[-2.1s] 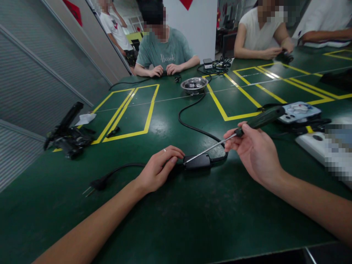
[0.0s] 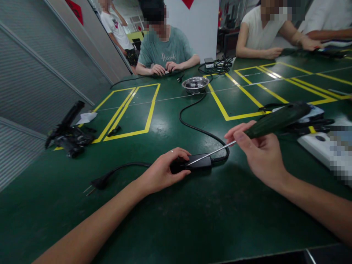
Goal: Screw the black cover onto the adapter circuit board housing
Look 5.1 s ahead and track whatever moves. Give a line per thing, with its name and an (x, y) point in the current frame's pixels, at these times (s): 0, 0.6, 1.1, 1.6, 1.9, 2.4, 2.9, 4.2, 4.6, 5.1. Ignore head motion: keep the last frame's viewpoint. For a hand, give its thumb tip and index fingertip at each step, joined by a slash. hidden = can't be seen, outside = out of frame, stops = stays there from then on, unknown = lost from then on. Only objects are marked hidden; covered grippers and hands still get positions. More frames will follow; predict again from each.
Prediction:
green-handled screwdriver: (252, 132) (255, 134) (247, 126) (249, 131) (260, 106) (246, 129) (247, 131) (257, 131) stops
black adapter cover: (199, 161) (199, 161) (199, 161) (199, 161) (199, 161) (195, 159) (121, 137) (211, 154) (233, 134) (246, 119)
black adapter bottom housing: (199, 169) (199, 169) (199, 169) (199, 169) (199, 169) (196, 167) (123, 142) (122, 145) stops
adapter circuit board with power cord: (198, 164) (198, 164) (198, 164) (198, 164) (198, 164) (193, 162) (121, 140) (119, 142) stops
left hand: (189, 172)/(189, 161) (189, 172)/(189, 162) (189, 172)/(189, 162) (189, 172)/(189, 162) (188, 173)/(189, 163) (190, 170)/(196, 156) (127, 142)/(124, 133) (185, 174)/(187, 150) (125, 140)/(118, 137) (127, 145)/(121, 137)
right hand: (236, 133)/(233, 135) (242, 136)/(235, 124) (237, 132)/(232, 126) (234, 135)/(235, 129) (252, 110)/(248, 108) (239, 126)/(240, 128) (241, 127)/(244, 127) (216, 155)/(210, 143) (237, 121)/(224, 123) (248, 106)/(236, 109)

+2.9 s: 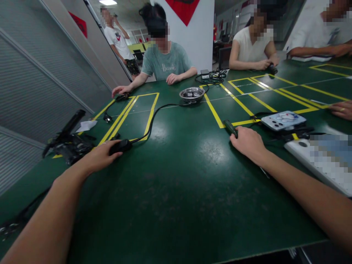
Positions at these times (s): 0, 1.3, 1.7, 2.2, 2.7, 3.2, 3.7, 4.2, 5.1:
black adapter cover: (121, 145) (202, 159) (224, 140) (236, 127) (230, 130) (225, 133) stops
black adapter bottom housing: (123, 150) (121, 153) (121, 153) (121, 153) (121, 153) (118, 153) (178, 149) (197, 170) (196, 173)
adapter circuit board with power cord: (121, 147) (121, 150) (117, 149) (119, 150) (105, 140) (106, 142) (117, 142) (144, 144) (195, 166)
left hand: (126, 150)/(123, 140) (180, 179)/(183, 156) (124, 147)/(117, 145) (126, 153)/(120, 145) (113, 140)/(102, 140) (115, 139)/(104, 143) (128, 141)/(118, 143) (151, 145)/(142, 145) (188, 180)/(192, 159)
right hand: (233, 134)/(237, 134) (208, 161)/(204, 150) (228, 129)/(216, 131) (237, 116)/(228, 118) (207, 136)/(204, 126) (126, 153)/(123, 151) (186, 153)/(185, 152) (207, 176)/(199, 170) (210, 165)/(200, 161)

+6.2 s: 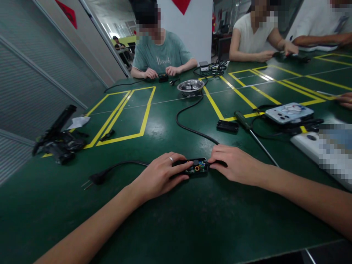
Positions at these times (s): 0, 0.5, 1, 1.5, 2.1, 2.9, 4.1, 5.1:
black adapter cover: (228, 127) (228, 127) (228, 127) (225, 126) (226, 130) (212, 142) (193, 165) (202, 163)
left hand: (185, 176)/(194, 164) (174, 169)/(176, 168) (175, 170)/(179, 169) (176, 170)/(179, 168) (176, 170)/(179, 168) (176, 171)/(182, 166) (175, 158)/(178, 144) (192, 176)/(204, 161)
right hand: (212, 166)/(208, 165) (212, 167)/(208, 165) (211, 167)/(208, 165) (224, 135)/(223, 132) (228, 136)/(229, 129) (218, 138)/(211, 134) (199, 174)/(193, 154) (238, 130)/(248, 131)

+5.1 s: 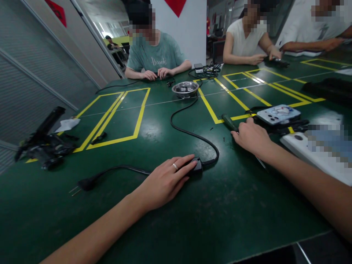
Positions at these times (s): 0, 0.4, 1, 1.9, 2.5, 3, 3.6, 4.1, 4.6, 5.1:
green-handled screwdriver: (238, 134) (240, 121) (270, 100) (260, 114) (257, 116) (252, 120) (251, 117) (246, 119) (249, 118) (246, 116)
small black screw: hidden hidden hidden (197, 154) (198, 159) (198, 162) hidden hidden hidden hidden
right hand: (232, 132)/(241, 132) (235, 118)/(237, 125) (257, 97)/(259, 99) (251, 112)/(247, 116) (247, 115)/(247, 119) (243, 117)/(242, 121) (236, 116)/(235, 124) (245, 117)/(235, 114) (240, 113)/(236, 117) (240, 116)/(236, 119)

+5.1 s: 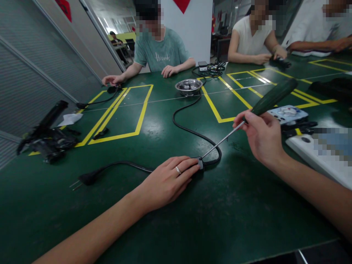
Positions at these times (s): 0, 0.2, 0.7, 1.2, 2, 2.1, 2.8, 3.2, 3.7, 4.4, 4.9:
green-handled screwdriver: (254, 114) (258, 113) (254, 113) (251, 113) (288, 94) (284, 98) (264, 112) (239, 126) (235, 129) stops
small black screw: hidden hidden hidden hidden (228, 133) (228, 136) (204, 148) (180, 162) (179, 167) (181, 167) hidden
left hand: (189, 178)/(202, 167) (189, 179)/(202, 167) (186, 176)/(201, 166) (190, 177)/(200, 161) (183, 179)/(188, 162) (180, 179)/(187, 166) (181, 174)/(187, 157) (175, 168)/(183, 160) (174, 169)/(182, 163) (177, 167)/(184, 166) (180, 173)/(187, 160)
right hand: (247, 114)/(243, 118) (249, 112)/(244, 115) (248, 109)/(243, 115) (247, 107)/(244, 116) (280, 91)/(281, 91) (276, 94)/(276, 92) (270, 99)/(261, 104) (248, 113)/(237, 122) (242, 118)/(231, 125) (240, 119)/(233, 125) (239, 122)/(233, 125)

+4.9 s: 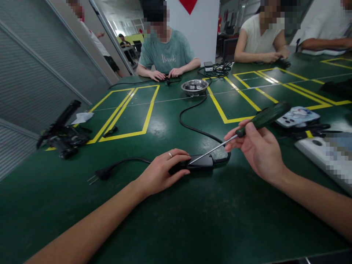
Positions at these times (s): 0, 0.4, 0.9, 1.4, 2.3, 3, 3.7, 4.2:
right hand: (248, 123)/(241, 126) (246, 126)/(240, 126) (240, 128)/(239, 129) (247, 127)/(239, 124) (245, 126)/(242, 123) (249, 123)/(243, 118) (247, 122)/(243, 123) (244, 126)/(241, 124)

